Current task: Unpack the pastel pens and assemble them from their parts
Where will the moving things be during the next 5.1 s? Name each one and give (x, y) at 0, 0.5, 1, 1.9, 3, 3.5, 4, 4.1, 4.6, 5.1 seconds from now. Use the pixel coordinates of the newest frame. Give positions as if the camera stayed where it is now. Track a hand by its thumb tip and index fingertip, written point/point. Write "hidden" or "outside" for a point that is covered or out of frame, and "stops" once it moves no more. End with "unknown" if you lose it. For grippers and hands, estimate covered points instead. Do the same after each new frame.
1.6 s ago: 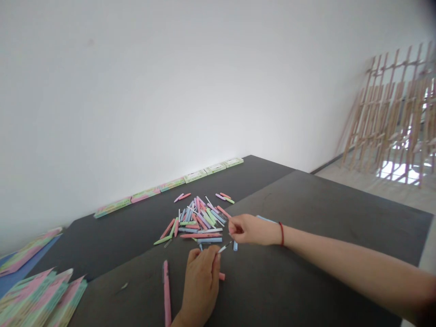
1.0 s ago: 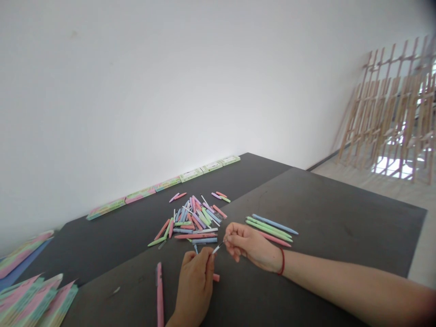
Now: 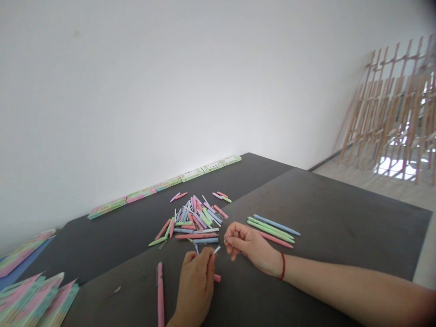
white pen refill: (217, 251) (218, 251) (211, 247) (208, 246) (210, 259) (211, 254) (219, 246) (218, 246) (220, 247) (220, 259)
pink pen front section: (223, 194) (223, 194) (223, 194) (224, 217) (228, 254) (231, 248) (240, 237) (239, 236) (240, 235) (235, 249)
pink pen barrel: (217, 278) (217, 278) (217, 278) (217, 278) (217, 278) (217, 278) (215, 275) (214, 275) (206, 256) (214, 262)
left hand: (215, 257)/(218, 263) (216, 258)/(220, 266) (208, 252)/(215, 259) (206, 252)/(212, 251) (207, 265)/(210, 238) (193, 260)/(190, 230) (201, 284)/(213, 276) (202, 281)/(212, 279) (197, 263)/(205, 266) (207, 268)/(213, 274)
right hand: (225, 239)/(228, 240) (220, 247)/(224, 245) (219, 225)/(217, 223) (223, 219)/(223, 220) (227, 258)/(227, 259) (229, 253)/(229, 253) (235, 241)/(236, 242) (235, 240)/(235, 241) (238, 240)/(238, 240) (235, 256)/(233, 253)

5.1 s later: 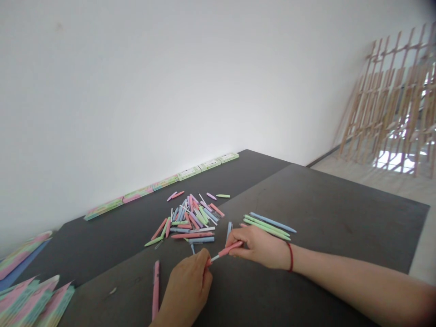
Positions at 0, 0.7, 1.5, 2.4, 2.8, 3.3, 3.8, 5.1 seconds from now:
pink pen front section: (230, 249) (228, 259) (227, 256) (224, 260) (223, 261) (225, 258) (227, 255) (227, 249)
pink pen barrel: (207, 263) (217, 267) hidden (216, 265) (214, 266) (211, 266) (213, 264) (210, 259)
left hand: (202, 268)/(208, 274) (213, 268)/(216, 277) (212, 265)/(214, 277) (215, 266)/(221, 270) (214, 269)/(222, 262) (211, 270)/(214, 256) (212, 268)/(204, 276) (206, 259)/(202, 273)
right hand: (230, 255)/(228, 252) (225, 266)/(225, 266) (230, 261)/(223, 252) (220, 264)/(225, 266) (221, 263)/(225, 266) (223, 260)/(224, 263) (225, 260)/(224, 258) (227, 260)/(223, 250)

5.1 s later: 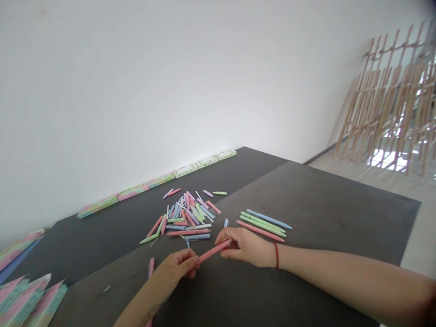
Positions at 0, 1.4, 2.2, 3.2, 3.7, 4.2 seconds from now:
left hand: (201, 256)/(197, 270) (201, 262)/(194, 272) (202, 262)/(195, 272) (203, 261)/(195, 272) (204, 263)/(197, 271) (206, 265)/(204, 276)

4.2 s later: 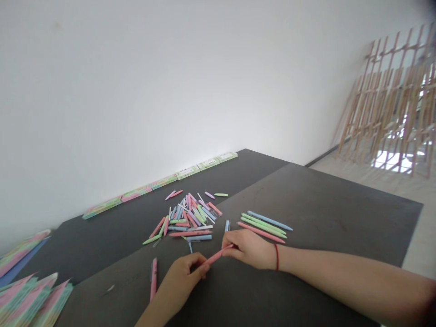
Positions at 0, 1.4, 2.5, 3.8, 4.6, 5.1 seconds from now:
pink pen front section: (223, 252) (242, 245) hidden (267, 230) stops
pink pen barrel: (209, 262) (219, 249) (243, 217) (248, 216) stops
pink pen: (191, 233) (191, 233) (191, 233) (191, 233) (177, 240) (188, 235)
blue pen barrel: (227, 227) (227, 227) (227, 227) (200, 241) (203, 237) (203, 237)
left hand: (208, 265)/(206, 277) (175, 235)/(181, 235) (209, 263)/(215, 268) (221, 274)/(224, 278) (219, 273)/(221, 280) (208, 258)/(209, 269)
right hand: (222, 254)/(226, 253) (244, 246)/(251, 251) (252, 223)/(244, 218) (208, 235)/(204, 235) (190, 233)/(188, 233) (200, 242)/(204, 250)

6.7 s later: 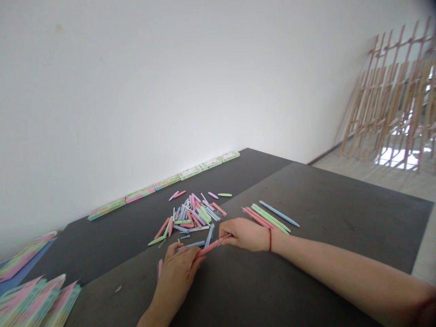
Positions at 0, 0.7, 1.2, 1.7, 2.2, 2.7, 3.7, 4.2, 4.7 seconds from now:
pink pen: (210, 247) (203, 240) (207, 241) (202, 240) (212, 250) (212, 257) (209, 256) (204, 228) (214, 229)
left hand: (200, 256)/(201, 258) (192, 251)/(191, 255) (192, 252)/(192, 255) (191, 252)/(190, 252) (203, 256)/(202, 258) (206, 258)/(206, 260) (207, 264)/(207, 263) (186, 239)/(187, 244) (202, 247)/(203, 255)
right hand: (221, 243)/(222, 241) (230, 234)/(230, 234) (228, 233)/(229, 232) (231, 229)/(231, 229) (219, 247)/(224, 251) (217, 257)/(222, 266) (216, 257)/(212, 255) (228, 207)/(209, 219) (227, 203)/(219, 220)

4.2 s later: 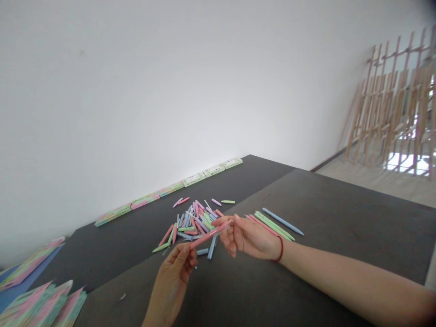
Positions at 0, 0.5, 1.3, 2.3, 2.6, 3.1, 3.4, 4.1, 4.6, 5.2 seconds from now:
pink pen: (209, 235) (219, 236) (223, 250) (225, 241) (250, 235) (249, 225) (260, 234) stops
left hand: (191, 246)/(192, 252) (206, 255)/(207, 263) (219, 267)/(223, 279) (194, 260)/(196, 239) (193, 262)/(199, 242) (191, 261)/(196, 259) (181, 257)/(187, 258) (184, 262)/(188, 262) (186, 263)/(187, 252) (193, 263)/(195, 264)
right hand: (232, 215)/(213, 226) (231, 210)/(223, 227) (230, 212)/(228, 229) (230, 245)/(233, 243) (255, 237)/(257, 237) (254, 227)/(250, 223) (218, 246)/(215, 245) (208, 256)/(209, 251) (209, 251)/(210, 246) (206, 258)/(203, 254)

